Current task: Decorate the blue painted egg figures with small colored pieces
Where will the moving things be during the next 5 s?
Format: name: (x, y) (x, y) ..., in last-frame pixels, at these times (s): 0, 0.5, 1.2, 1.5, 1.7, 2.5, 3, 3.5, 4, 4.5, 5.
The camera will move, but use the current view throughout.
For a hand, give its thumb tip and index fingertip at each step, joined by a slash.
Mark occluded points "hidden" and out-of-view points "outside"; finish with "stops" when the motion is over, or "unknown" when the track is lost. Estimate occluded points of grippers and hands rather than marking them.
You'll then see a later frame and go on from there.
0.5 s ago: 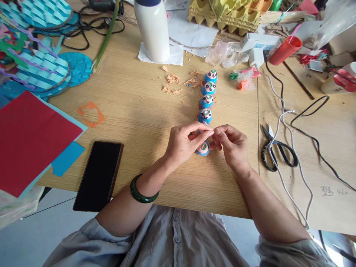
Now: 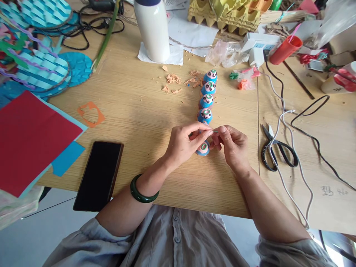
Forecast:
left hand: (212, 132)/(212, 132) (210, 126)/(208, 129) (210, 128)/(211, 132) (210, 132)/(211, 131) (213, 131)/(211, 133) (211, 131)/(211, 133) (211, 129)/(210, 135) (215, 129)/(208, 138) (211, 124)/(209, 133) (210, 131)/(213, 132) (212, 130)/(214, 132)
right hand: (220, 125)/(214, 139) (215, 131)/(214, 127) (214, 129)/(215, 129) (214, 131)/(212, 130) (213, 132)/(211, 130) (213, 132)/(211, 130) (214, 131)/(210, 130) (211, 135)/(207, 132) (211, 134)/(210, 129) (213, 132)/(212, 128) (214, 133)/(211, 129)

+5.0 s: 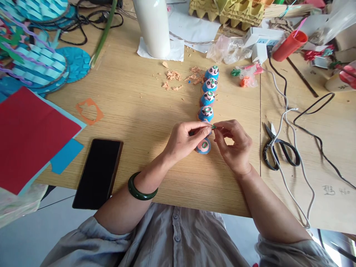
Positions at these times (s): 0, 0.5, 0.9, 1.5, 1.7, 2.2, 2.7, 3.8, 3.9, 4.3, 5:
left hand: (213, 128)/(215, 130) (212, 128)/(213, 132) (210, 127)/(211, 130) (211, 125)/(211, 126) (211, 126)/(210, 128) (212, 125)/(211, 127) (212, 127)/(211, 129) (209, 128)/(210, 128) (209, 129)/(210, 128) (210, 129)/(210, 129) (203, 134)/(209, 119)

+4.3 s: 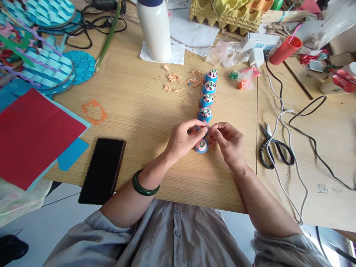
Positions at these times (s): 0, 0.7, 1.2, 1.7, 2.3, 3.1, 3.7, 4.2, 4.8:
left hand: (208, 129)/(208, 130) (202, 134)/(208, 120) (206, 131)/(212, 118) (205, 128)/(206, 129) (202, 129)/(202, 129) (202, 126)/(203, 125) (206, 122)/(205, 120) (203, 119)/(206, 105) (213, 127)/(215, 121)
right hand: (209, 128)/(211, 131) (214, 125)/(216, 129) (209, 129)/(209, 129) (208, 129)/(209, 130) (210, 129)/(211, 127) (207, 126)/(214, 127) (213, 124)/(213, 126) (215, 128)/(216, 122) (212, 129)/(212, 130)

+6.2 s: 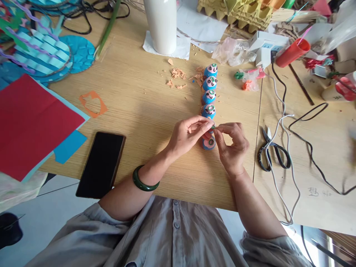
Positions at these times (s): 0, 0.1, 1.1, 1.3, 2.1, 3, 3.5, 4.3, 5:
small green clay strip: (214, 128) (215, 128) (226, 126) (228, 126) (220, 131) (224, 129) (221, 124) (217, 128) (215, 129)
left hand: (216, 124)/(214, 126) (217, 126)/(213, 126) (203, 120)/(205, 119) (202, 119)/(205, 119) (220, 132)/(219, 131) (215, 139)/(214, 131) (209, 142)/(214, 136) (218, 134)/(217, 130) (216, 131)/(213, 133)
right hand: (214, 131)/(214, 132) (213, 131)/(214, 131) (228, 123)/(223, 133) (232, 122)/(224, 131) (223, 127)/(215, 141) (227, 123)/(222, 133) (222, 123)/(221, 125) (219, 126)/(219, 142) (218, 127)/(217, 129)

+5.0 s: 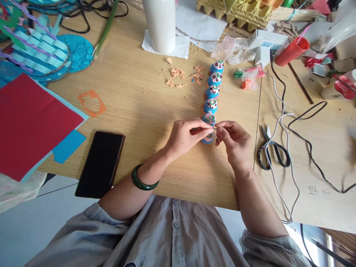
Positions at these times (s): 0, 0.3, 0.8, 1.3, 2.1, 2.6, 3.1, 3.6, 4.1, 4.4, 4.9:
small green clay strip: (215, 128) (217, 126) (215, 126) (214, 127) (215, 124) (216, 127) (215, 127) (215, 128) (215, 128) (224, 124) (213, 126)
left hand: (215, 129)/(213, 132) (215, 129)/(216, 123) (212, 126)/(212, 127) (213, 127)/(213, 127) (219, 125)/(214, 126) (220, 128)/(216, 130) (220, 127)/(214, 133) (218, 127)/(212, 135) (216, 130)/(215, 131) (206, 118)/(205, 123) (214, 126)/(212, 128)
right hand: (217, 125)/(216, 128) (220, 124)/(219, 128) (220, 124)/(217, 126) (214, 128)/(214, 130) (216, 127)/(216, 127) (216, 132)/(216, 130) (217, 130)/(216, 127) (216, 130)/(215, 128) (216, 130)/(214, 128) (224, 123)/(221, 123) (212, 130)/(213, 128)

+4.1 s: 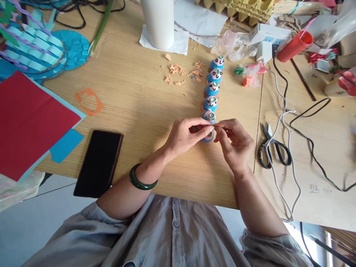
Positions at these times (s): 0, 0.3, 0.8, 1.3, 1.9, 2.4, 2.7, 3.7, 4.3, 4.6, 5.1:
small green clay strip: (215, 126) (224, 121) (212, 124) (211, 125) (209, 122) (210, 122) (210, 121) (211, 120) (209, 118) (209, 118) hidden
left hand: (216, 127)/(215, 129) (206, 116)/(204, 121) (214, 124)/(212, 126) (211, 124)/(211, 130) (206, 120)/(207, 121) (207, 122)/(209, 125) (208, 121)/(208, 125) (206, 121)/(204, 122) (203, 121)/(203, 122) (200, 114)/(203, 111) (219, 129)/(220, 107)
right hand: (216, 128)/(214, 126) (224, 121)/(221, 121) (212, 128)/(212, 126) (213, 128)/(213, 128) (213, 122)/(214, 126) (211, 123)/(212, 125) (211, 123)/(211, 124) (212, 118)/(216, 126) (219, 122)/(217, 121) (224, 124)/(220, 120) (214, 132)/(213, 125)

